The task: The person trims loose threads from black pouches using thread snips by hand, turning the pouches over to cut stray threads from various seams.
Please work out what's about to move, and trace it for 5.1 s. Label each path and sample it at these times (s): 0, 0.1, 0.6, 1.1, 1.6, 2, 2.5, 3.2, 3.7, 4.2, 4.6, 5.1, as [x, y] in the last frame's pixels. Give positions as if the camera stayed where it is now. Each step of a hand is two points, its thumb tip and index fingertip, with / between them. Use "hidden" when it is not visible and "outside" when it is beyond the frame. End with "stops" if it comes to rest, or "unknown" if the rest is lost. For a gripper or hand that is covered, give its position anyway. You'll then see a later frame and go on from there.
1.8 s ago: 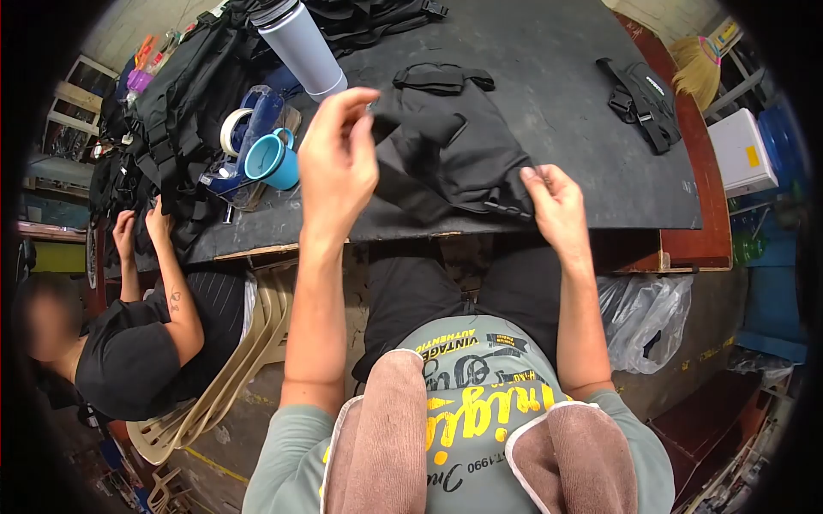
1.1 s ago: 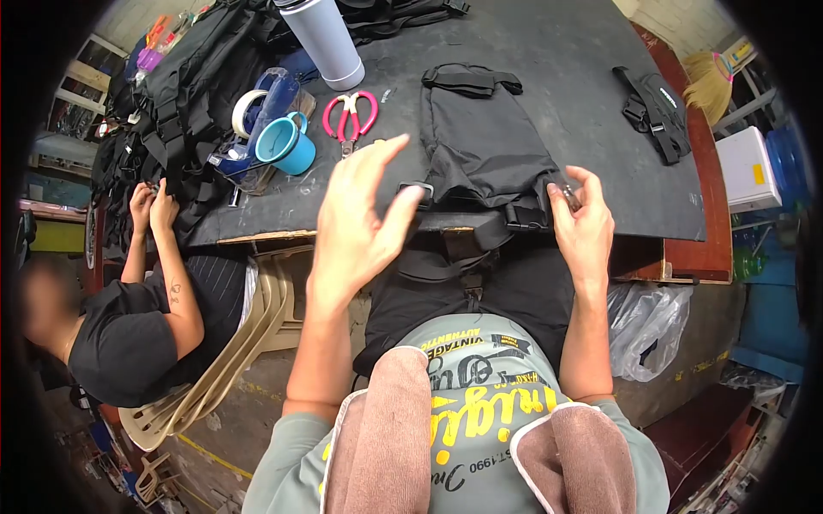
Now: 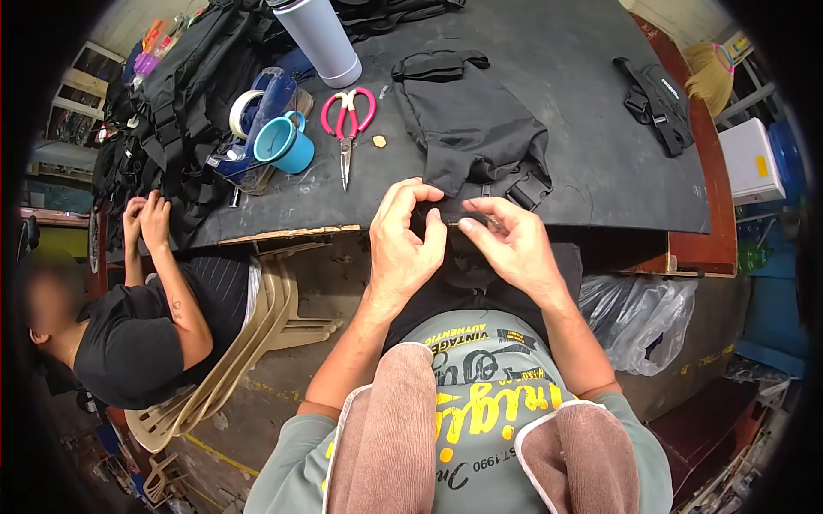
thread snips with yellow handle: [478, 220] [477, 220] [482, 237] [502, 237] [491, 224] [476, 216] [489, 222] [474, 219] [464, 217] [596, 210] [570, 201] [546, 226]
left hand: [433, 213]/[433, 195] [432, 213]/[431, 195] [442, 215]/[437, 202] [444, 212]/[440, 198] [444, 215]/[438, 209] [445, 215]/[440, 210] [415, 196]/[411, 184] [431, 209]/[426, 208] [431, 210]/[426, 209] [377, 223]/[377, 213] [423, 252]/[447, 223] [420, 242]/[442, 221]
right hand: [466, 222]/[470, 212] [458, 220]/[462, 216] [461, 248]/[472, 230] [474, 246]/[492, 219] [470, 222]/[484, 205] [469, 221]/[478, 209] [469, 217]/[481, 202] [454, 218]/[470, 200] [451, 217]/[463, 207] [583, 205]/[587, 180] [563, 198]/[564, 179] [526, 228]/[536, 201]

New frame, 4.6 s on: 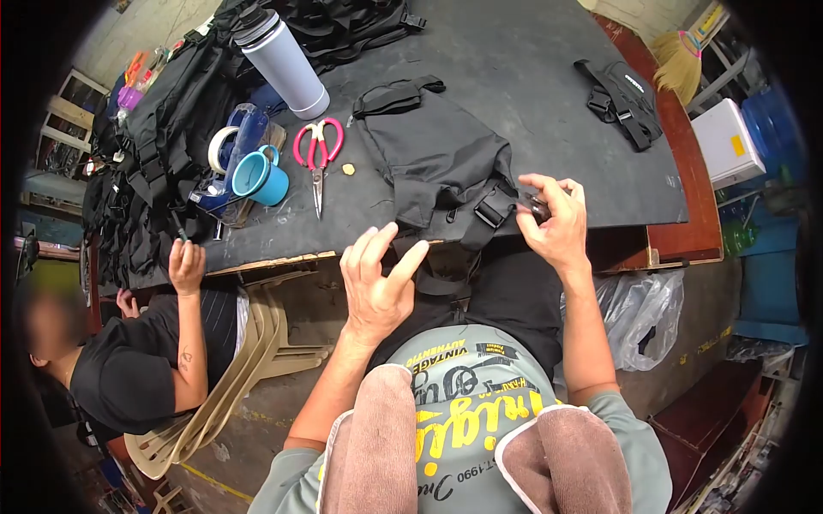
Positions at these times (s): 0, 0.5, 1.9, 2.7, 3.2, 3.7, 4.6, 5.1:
black pouch with straps: [435, 152] [432, 158] [500, 130] [508, 138] stops
thread snips with yellow handle: [535, 208] [513, 235] [562, 226] [573, 257] [558, 257] [557, 258] [553, 262] [546, 262]
left hand: [396, 272]/[413, 242] [387, 263]/[405, 241] [517, 229]/[522, 201] [541, 234]/[541, 227] [532, 234]/[531, 229] [515, 245]/[517, 234] [521, 230]/[524, 229] [522, 231]/[527, 228]
right hand: [528, 207]/[526, 187] [495, 240]/[500, 213] [555, 222]/[557, 211] [563, 255]/[566, 252] [549, 251]/[558, 247] [547, 249]/[556, 245] [544, 256]/[550, 254] [536, 257]/[544, 254]

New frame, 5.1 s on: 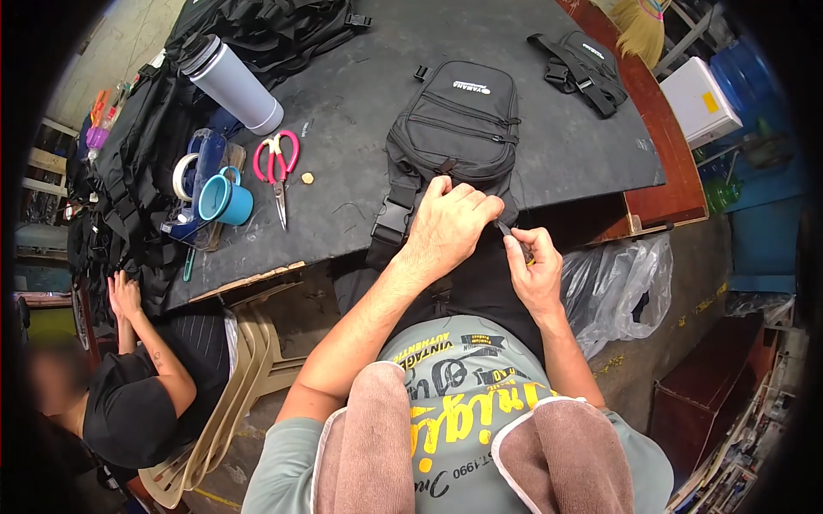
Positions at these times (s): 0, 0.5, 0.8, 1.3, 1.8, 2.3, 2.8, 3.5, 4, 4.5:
black pouch with straps: [458, 125] [457, 125] [459, 130] [444, 130] [443, 137] stops
thread snips with yellow handle: [517, 243] [511, 241] [516, 217] [462, 184] [432, 234] [430, 233] [430, 223] [434, 221] [422, 226] [420, 223]
left hand: [486, 215]/[491, 211] [481, 215]/[486, 213] [395, 219]/[393, 217] [378, 249]/[374, 247] [387, 250]/[383, 246] [390, 226]/[383, 214] [376, 212]/[375, 210] [390, 218]/[380, 204] [388, 214]/[382, 211] [387, 214]/[383, 211]
right hand: [506, 239]/[514, 235] [503, 239]/[512, 234] [490, 216]/[511, 198] [447, 189]/[460, 170] [420, 236]/[431, 229] [420, 234]/[431, 228] [418, 225]/[428, 213] [421, 225]/[432, 212] [412, 225]/[422, 220] [409, 225]/[420, 219]

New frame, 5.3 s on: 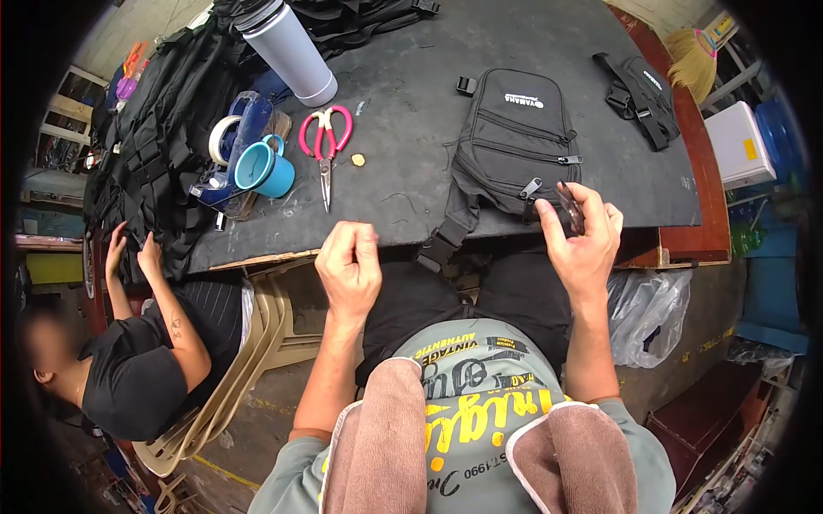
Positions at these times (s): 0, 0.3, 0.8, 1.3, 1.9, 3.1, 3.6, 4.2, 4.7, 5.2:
black pouch with straps: [517, 144] [516, 138] [513, 130] [497, 130] [491, 129] [681, 137] hidden hidden hidden hidden
thread snips with yellow handle: [568, 212] [534, 198] [563, 183] [525, 185] [509, 181] hidden hidden hidden [561, 152] [568, 156]
left hand: [369, 224]/[372, 234] [456, 254]/[436, 223] [450, 254]/[428, 214] [429, 229]/[413, 192] [445, 255]/[435, 254] [471, 280]/[419, 183] [406, 206]/[373, 160] [409, 210]/[391, 174] [425, 197]/[413, 167] [426, 199]/[419, 172]
right hand: [535, 207]/[560, 187] [516, 201]/[539, 191] [538, 173]/[557, 181] [496, 179]/[516, 175] [481, 180]/[504, 173] [746, 193]/[734, 179] unknown

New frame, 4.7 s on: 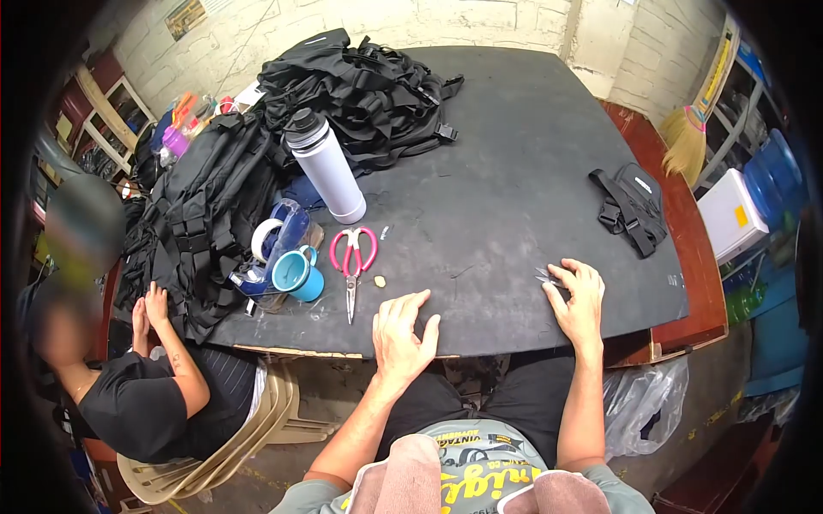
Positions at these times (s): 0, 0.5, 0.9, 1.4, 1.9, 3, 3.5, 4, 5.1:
black pouch with straps: [633, 206] [633, 206] [626, 192] [463, 255] [456, 264] [462, 282] stops
thread snips with yellow handle: [552, 279] [557, 282] [557, 282] [558, 282] [558, 282] [520, 376] [522, 360] [516, 366] [511, 366]
left hand: [434, 320]/[426, 295] [435, 321]/[431, 299] [435, 322]/[424, 290] [430, 324]/[396, 287] [470, 400]/[458, 390] [477, 348]/[491, 336] [469, 344]/[480, 317] [469, 349]/[482, 317] [480, 356]/[479, 352]
right hand: [548, 287]/[555, 268] [575, 269]/[584, 254] [641, 205]/[649, 200] [532, 271]/[534, 269] [566, 283]/[564, 281] [503, 366]/[504, 365] [499, 355]/[498, 360] [499, 351]/[504, 344] [502, 369]/[515, 358]

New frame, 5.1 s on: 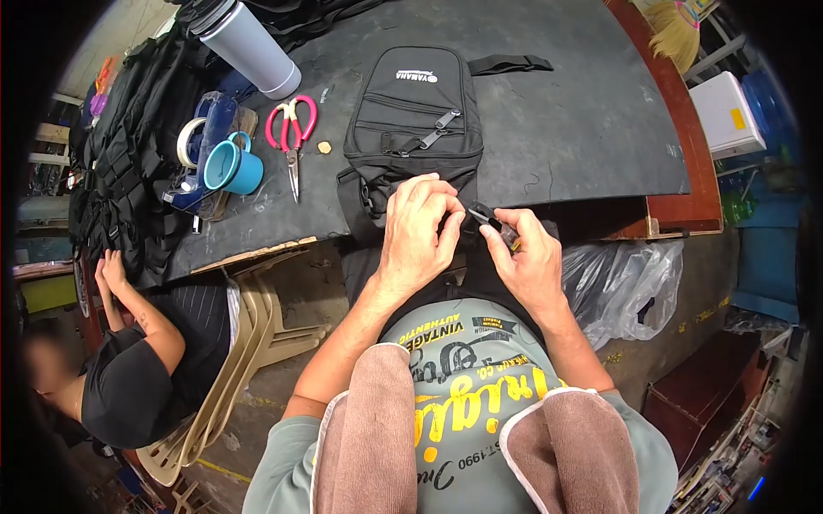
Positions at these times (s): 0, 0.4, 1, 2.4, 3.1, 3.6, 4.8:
thread snips with yellow handle: [496, 226] [498, 229] [486, 224] [491, 227] [474, 229] [477, 230] [483, 226]
left hand: [456, 216]/[453, 210] [455, 213]/[454, 208] [458, 216]/[455, 212] [440, 222]/[439, 211] [436, 218]/[435, 201] [444, 222]/[440, 199] [436, 209]/[432, 207]
right hand: [485, 231]/[500, 216] [485, 230]/[500, 218] [479, 229]/[493, 225] [479, 228]/[495, 221] [464, 230]/[479, 222] [465, 231]/[481, 217] [470, 229]/[486, 217]

